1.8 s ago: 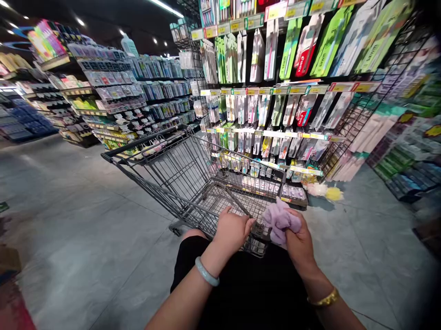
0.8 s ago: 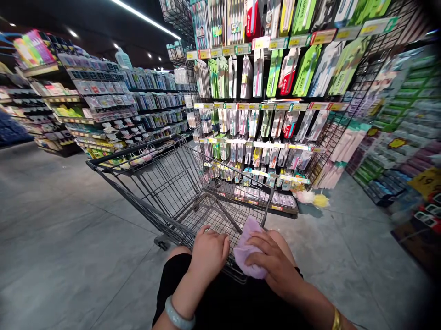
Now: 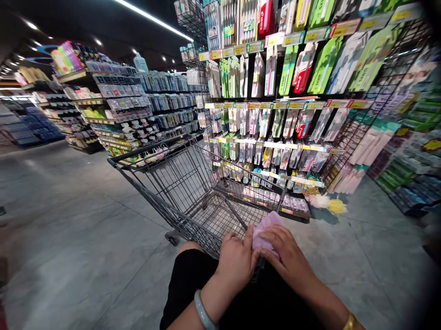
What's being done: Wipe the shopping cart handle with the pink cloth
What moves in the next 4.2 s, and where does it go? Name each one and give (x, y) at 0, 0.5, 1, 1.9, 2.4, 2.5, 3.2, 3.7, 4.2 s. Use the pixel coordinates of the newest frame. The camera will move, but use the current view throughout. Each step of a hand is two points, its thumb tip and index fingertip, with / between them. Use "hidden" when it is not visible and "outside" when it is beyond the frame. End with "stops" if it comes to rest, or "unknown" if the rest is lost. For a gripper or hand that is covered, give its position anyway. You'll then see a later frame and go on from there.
pink cloth: (266, 233) (261, 227) (248, 219) (247, 212) (244, 215) (238, 222) (232, 227) (221, 224) (205, 237)
gray wire shopping cart: (206, 197) (206, 197) (204, 192) (202, 197) (200, 203) (200, 204) (199, 203) (190, 206) (174, 209)
left hand: (258, 249)/(252, 227) (250, 244)/(246, 250) (233, 237)/(231, 247) (237, 241)/(227, 240) (225, 248)/(213, 260) (223, 249)/(211, 261) (215, 259)/(200, 270) (188, 266)/(172, 277) (196, 243)/(192, 254)
right hand: (264, 252)/(258, 235) (262, 232)/(258, 223) (250, 221)/(248, 217) (244, 214)/(243, 212) (242, 217)/(242, 214) (237, 220)/(238, 219) (231, 224)/(233, 224) (216, 224)/(218, 224) (202, 234)/(205, 233)

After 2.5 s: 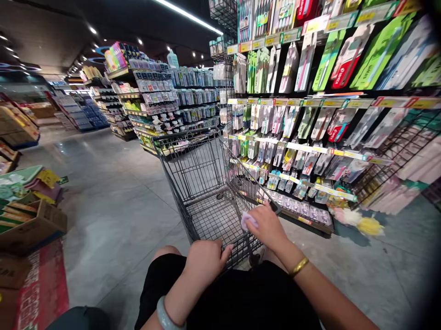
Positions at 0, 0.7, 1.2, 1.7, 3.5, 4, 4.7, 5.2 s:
pink cloth: (249, 221) (243, 225) (232, 220) (214, 230) (180, 240) (189, 221) (167, 232) (173, 223)
gray wire shopping cart: (213, 197) (212, 196) (204, 197) (190, 198) (177, 207) (187, 205) (200, 198) (208, 198)
left hand: (231, 245)/(218, 254) (222, 252)/(208, 259) (196, 253)/(182, 259) (206, 233)/(201, 243) unknown
right hand: (249, 220)/(249, 218) (242, 222)/(244, 223) (227, 220)/(228, 219) (212, 226)/(215, 225) (177, 239)/(185, 235) (185, 221)/(194, 218) (164, 229)/(172, 226) (175, 220)/(180, 220)

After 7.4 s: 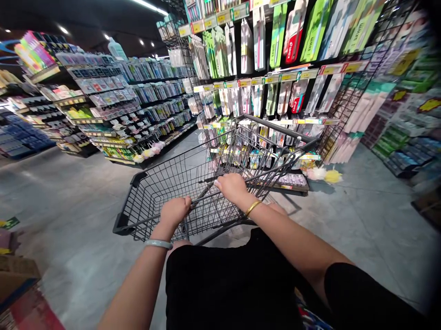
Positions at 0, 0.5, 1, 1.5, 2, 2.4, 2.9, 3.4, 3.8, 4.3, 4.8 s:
pink cloth: (218, 184) (235, 180) (258, 176) (260, 175) (270, 172) (282, 173) (251, 180) (240, 181) (242, 187) (233, 190) (227, 189)
gray wire shopping cart: (209, 183) (212, 183) (213, 182) (212, 175) (219, 173) (241, 178) (252, 180) (253, 180) (252, 179) (255, 172) (253, 169)
left hand: (189, 201)/(188, 208) (188, 203)/(185, 211) (190, 198)/(186, 208) (194, 194)/(190, 206) (203, 191)/(199, 202) (214, 192)/(215, 192) (223, 191)/(224, 190) (245, 196)/(232, 168) (239, 192)/(239, 172) (232, 196)/(234, 185) (225, 196)/(227, 186)
right hand: (216, 182)/(222, 183) (235, 176)/(240, 181) (254, 169)/(259, 172) (259, 170)/(264, 175) (269, 169)/(273, 174) (278, 168)/(282, 176) (251, 178)/(257, 183) (241, 177)/(244, 181) (248, 165)/(247, 168) (244, 178)/(252, 185) (247, 180)/(253, 185)

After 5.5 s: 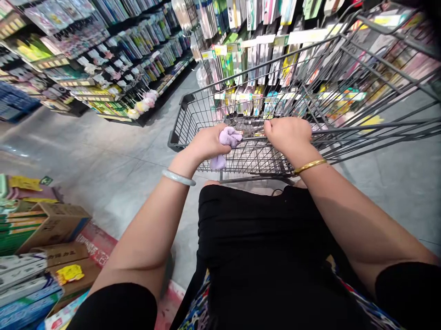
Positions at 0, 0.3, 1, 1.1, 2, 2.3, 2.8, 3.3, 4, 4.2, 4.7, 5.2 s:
pink cloth: (228, 140) (229, 140) (225, 150) (228, 155) (246, 148) (248, 156) (251, 163) (258, 158) (277, 153) (267, 165) (308, 143) (300, 151)
gray wire shopping cart: (274, 112) (262, 114) (262, 110) (265, 111) (284, 112) (285, 113) (292, 112) (290, 112) (295, 115) (295, 113) (297, 110) (284, 116)
left hand: (227, 150)/(231, 138) (229, 150)/(232, 137) (224, 157)/(223, 146) (227, 159)/(225, 149) (244, 156)/(243, 143) (249, 163)/(248, 149) (249, 168)/(251, 155) (259, 165)/(260, 152) (275, 160)/(279, 145) (266, 169)/(269, 158) (297, 144)/(299, 139) (305, 122)/(277, 138)
right hand: (267, 121)/(273, 131) (265, 119)/(273, 128) (266, 121)/(273, 130) (267, 121)/(273, 130) (265, 124)/(270, 132) (285, 131)/(290, 136) (284, 130)/(289, 136) (284, 130)/(290, 135) (286, 129)/(291, 136) (289, 129)/(289, 132) (303, 152)/(303, 138) (300, 162)/(284, 150)

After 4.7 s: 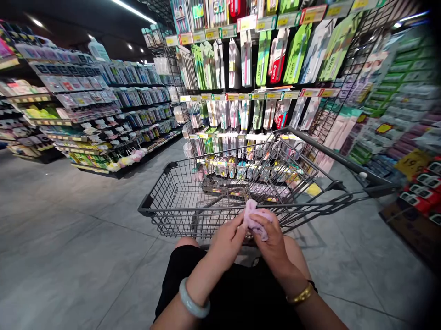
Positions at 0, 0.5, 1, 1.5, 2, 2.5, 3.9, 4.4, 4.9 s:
pink cloth: (256, 221) (257, 223) (278, 216) (280, 218) (285, 216) (287, 218) (298, 221) (283, 223) (274, 223)
gray wire shopping cart: (245, 195) (241, 195) (237, 195) (232, 197) (233, 195) (236, 195) (237, 194) stops
left hand: (245, 223)/(250, 217) (255, 201)/(240, 209) (258, 209)/(240, 211) stops
right hand: (255, 228)/(252, 217) (259, 234)/(244, 223) (275, 225)/(266, 213) (284, 226)/(279, 212) (289, 224)/(286, 210) (291, 224)/(289, 212) (300, 223)/(303, 216) (286, 226)/(287, 218) (273, 229)/(272, 219)

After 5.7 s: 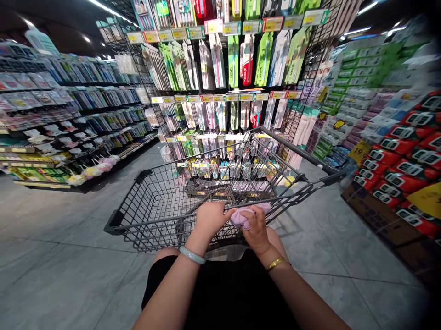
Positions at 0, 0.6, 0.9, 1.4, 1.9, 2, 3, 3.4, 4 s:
pink cloth: (245, 215) (237, 227) (243, 223) (239, 205) (232, 208) (234, 207) (223, 208) (209, 212) (193, 215)
gray wire shopping cart: (220, 195) (223, 195) (224, 195) (228, 194) (229, 191) (229, 192) (229, 195) (225, 194) (219, 198)
left hand: (236, 208)/(221, 212) (234, 206)/(225, 207) (242, 225)/(240, 198) (235, 216)/(237, 197) (226, 220)/(225, 201) (226, 219)/(226, 200) (221, 219)/(217, 201) (203, 222)/(201, 205) (192, 225)/(187, 209)
right hand: (247, 223)/(241, 215) (242, 229)/(238, 218) (247, 218)/(244, 202) (238, 180)/(235, 185) (229, 192)/(236, 196) (229, 192)/(236, 197) (220, 202)/(219, 202) (213, 202)/(218, 205) (193, 214)/(194, 213)

